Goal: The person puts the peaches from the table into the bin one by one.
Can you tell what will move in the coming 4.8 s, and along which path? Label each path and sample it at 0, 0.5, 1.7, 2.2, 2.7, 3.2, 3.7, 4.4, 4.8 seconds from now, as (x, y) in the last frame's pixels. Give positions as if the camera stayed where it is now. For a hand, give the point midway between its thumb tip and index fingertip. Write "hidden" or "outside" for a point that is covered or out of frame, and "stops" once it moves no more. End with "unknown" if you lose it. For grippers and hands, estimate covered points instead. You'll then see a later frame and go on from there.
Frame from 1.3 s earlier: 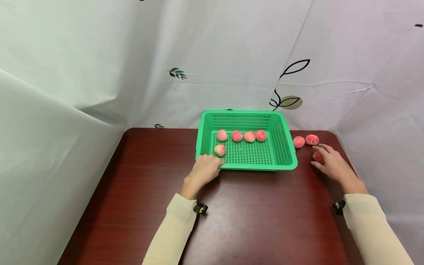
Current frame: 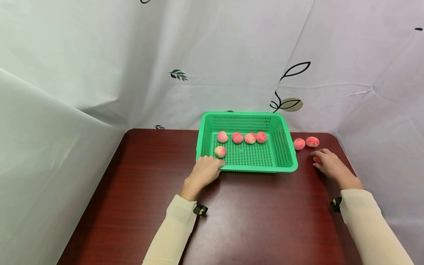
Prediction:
red-orange peach: (319, 159) (319, 159) (304, 144) (285, 140) (270, 141) (259, 140) (247, 144) (240, 143) (236, 147)
right hand: (313, 161) (313, 161) (298, 143) (277, 141) (262, 142) (252, 144) (242, 150) (235, 149) (234, 153)

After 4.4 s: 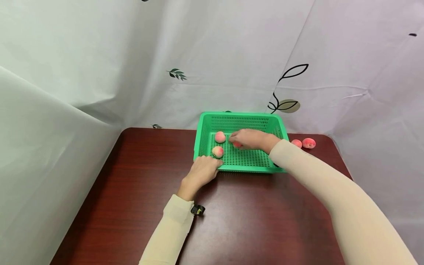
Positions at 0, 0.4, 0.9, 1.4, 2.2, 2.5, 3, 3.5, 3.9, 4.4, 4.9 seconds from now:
red-orange peach: (238, 144) (234, 148) (234, 151) stops
right hand: (233, 150) (232, 154) (233, 157) (231, 159) (233, 156) (232, 153) (241, 142) (257, 138) (273, 134) (294, 133) (291, 141)

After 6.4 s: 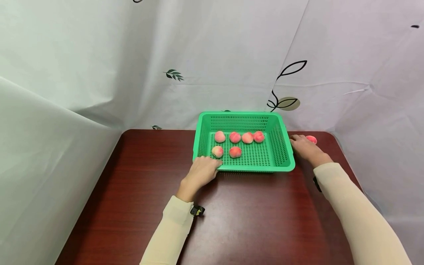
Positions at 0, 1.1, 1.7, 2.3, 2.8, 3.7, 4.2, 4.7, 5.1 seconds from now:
pink peach: (295, 143) (296, 141) (302, 135) (291, 130) (273, 132) (256, 137) (251, 140) (248, 143) (247, 146)
right hand: (290, 145) (292, 142) (296, 135) (285, 130) (268, 133) (250, 141) (247, 144) (247, 148) (246, 149)

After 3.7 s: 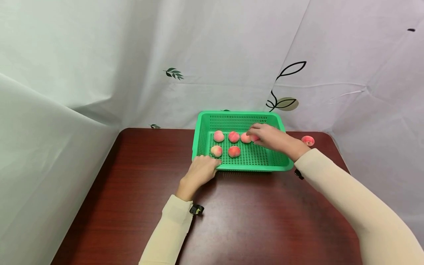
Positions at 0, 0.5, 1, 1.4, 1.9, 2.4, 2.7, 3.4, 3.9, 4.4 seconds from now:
pink peach: (255, 137) (250, 139) (247, 143) (246, 145) (247, 147) stops
right hand: (249, 140) (246, 144) (246, 147) (244, 149) (246, 150) (244, 153) (245, 154) (244, 155) (241, 153) (244, 149)

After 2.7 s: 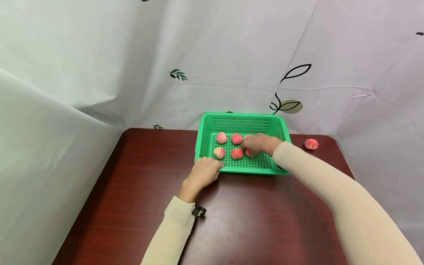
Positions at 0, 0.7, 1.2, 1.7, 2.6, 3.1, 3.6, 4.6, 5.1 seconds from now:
right hand: (248, 157) (247, 157) (244, 155) (247, 152) (264, 135) (280, 131) (301, 133) (304, 143) (303, 146)

